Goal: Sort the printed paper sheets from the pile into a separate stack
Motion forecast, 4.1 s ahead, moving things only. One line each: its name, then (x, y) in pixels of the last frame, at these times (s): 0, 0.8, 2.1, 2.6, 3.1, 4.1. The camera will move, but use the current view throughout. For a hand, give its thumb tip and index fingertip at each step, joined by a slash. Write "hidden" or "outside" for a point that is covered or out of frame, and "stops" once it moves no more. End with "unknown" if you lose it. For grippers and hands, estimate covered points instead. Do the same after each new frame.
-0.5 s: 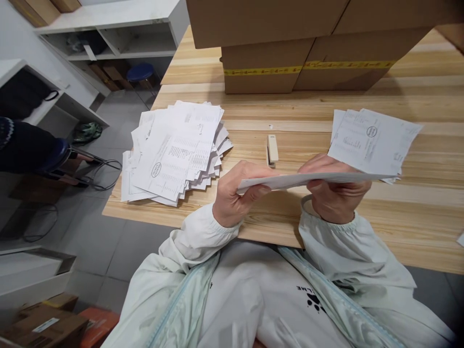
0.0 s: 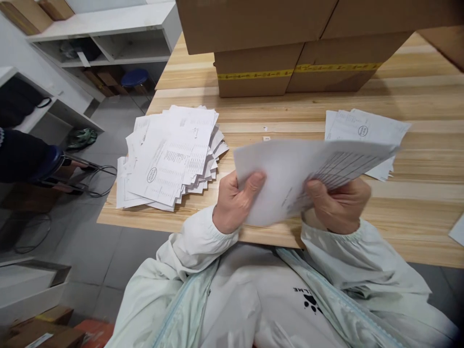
printed paper set with grid table: (303, 175) (292, 201) (308, 201) (351, 138) stops
printed paper set with oval stamp: (172, 157) (172, 157) (172, 157) (172, 157) (172, 157) (164, 170)
left hand: (264, 170)/(266, 175) (265, 185)/(268, 179) (266, 187)/(276, 186) (189, 206)/(174, 188) (178, 205)/(169, 187) (178, 203)/(168, 182)
right hand: (308, 176)/(311, 170) (305, 178)/(313, 161) (328, 207)/(323, 206) unknown

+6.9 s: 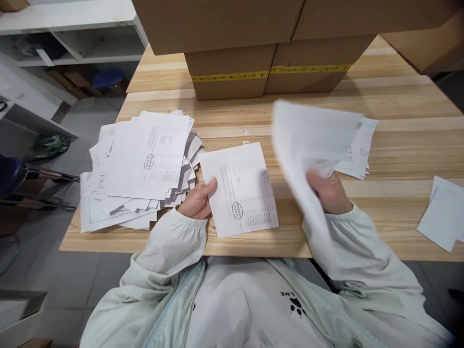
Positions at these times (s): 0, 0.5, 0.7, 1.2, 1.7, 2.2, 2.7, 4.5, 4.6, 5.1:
printed paper set with oval stamp: (241, 189) (257, 188) (285, 184) (277, 190) (267, 198) (275, 215) (272, 211) (337, 143) stops
left hand: (221, 177)/(228, 175) (227, 182)/(237, 176) (241, 198)/(251, 188) (258, 200)/(257, 189) (246, 192)/(229, 164) (245, 199)/(249, 196) (246, 194)/(248, 187) (181, 185)/(172, 177) (180, 183)/(172, 175) (152, 181)/(157, 181)

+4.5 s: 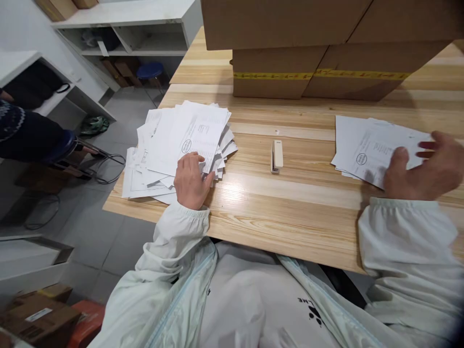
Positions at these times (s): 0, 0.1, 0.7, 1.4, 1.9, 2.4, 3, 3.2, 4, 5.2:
printed paper set with oval stamp: (187, 139) (187, 139) (186, 138) (270, 184) (271, 195) (269, 182) (277, 176) (270, 178) (272, 178) (297, 224)
left hand: (210, 171)/(204, 161) (209, 169)/(204, 160) (190, 161)/(193, 162) (253, 170)/(237, 147) (254, 178)/(244, 155) (252, 173)/(231, 145) (243, 164)/(250, 166) (243, 162)/(248, 160) (242, 168)/(258, 166) unknown
right hand: (380, 146)/(429, 134) (361, 151)/(389, 134) (250, 163)/(241, 162) (287, 178)/(289, 162) (306, 166)/(314, 156) (284, 186)/(284, 183) (314, 170)/(303, 173) (347, 167)/(328, 179) (292, 175)/(288, 178) (315, 200)/(322, 178)

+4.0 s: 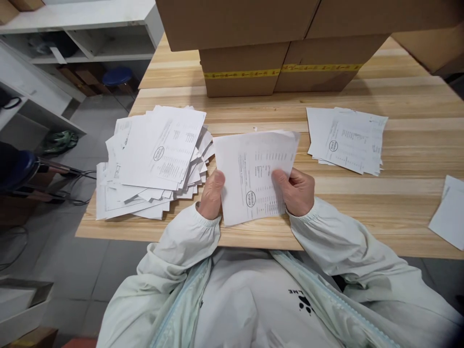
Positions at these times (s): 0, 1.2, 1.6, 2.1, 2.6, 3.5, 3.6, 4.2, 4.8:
printed paper set with oval stamp: (254, 177) (285, 218) (286, 206) (286, 200) (284, 200) (282, 211) (281, 214) (307, 171) (336, 137)
right hand: (273, 171)/(270, 174) (298, 192)/(301, 170) (297, 186)/(304, 165) (297, 184)/(307, 163) (301, 185)/(305, 167) (235, 134)/(235, 137) (245, 129)/(241, 123) (328, 176)/(324, 174) (352, 150)/(374, 127)

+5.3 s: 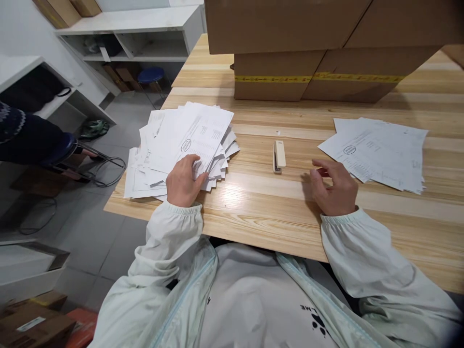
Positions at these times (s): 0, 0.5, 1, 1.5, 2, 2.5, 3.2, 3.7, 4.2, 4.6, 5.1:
printed paper set with oval stamp: (192, 139) (192, 138) (195, 134) (275, 186) (278, 191) (280, 190) (285, 187) (286, 181) (291, 192) (334, 150) (311, 188)
left hand: (203, 173)/(199, 160) (203, 171)/(197, 159) (189, 157)/(191, 158) (278, 224)/(282, 222) (260, 170)/(248, 149) (261, 177)/(257, 170) (263, 179)/(262, 174) (250, 163)/(264, 169) (262, 175)/(264, 169) (285, 164)/(273, 152) (299, 195)/(280, 181)
right hand: (313, 172)/(310, 161) (312, 173)/(307, 165) (315, 172)/(308, 167) (285, 184)/(281, 180) (290, 188)/(284, 186) (291, 188)/(288, 181) (306, 185)/(303, 181) (322, 166)/(312, 183) (321, 170)/(314, 175) (366, 177)/(408, 135) (320, 194)/(321, 185)

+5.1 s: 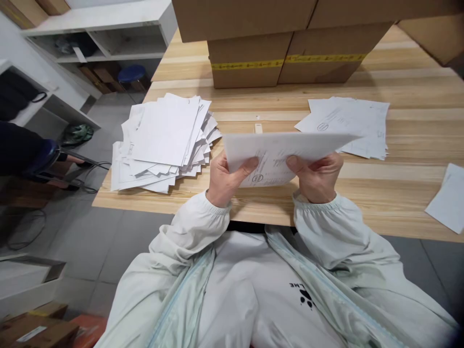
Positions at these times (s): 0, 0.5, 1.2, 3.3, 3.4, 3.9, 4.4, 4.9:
printed paper set with oval stamp: (279, 156) (281, 174) (284, 186) (334, 122) stops
paper set with blank white face: (165, 130) (165, 130) (165, 130) (165, 130) (165, 130) (166, 129) (241, 149) (255, 163)
left hand: (263, 158)/(252, 153) (266, 160)/(253, 145) (254, 171)/(259, 166) (184, 171)/(173, 152) (182, 169)/(174, 152) (175, 156)/(172, 155) (234, 165)/(233, 161) (235, 156)/(224, 138)
right hand: (285, 159)/(289, 153) (296, 159)/(301, 151) (294, 160)/(305, 143) unknown

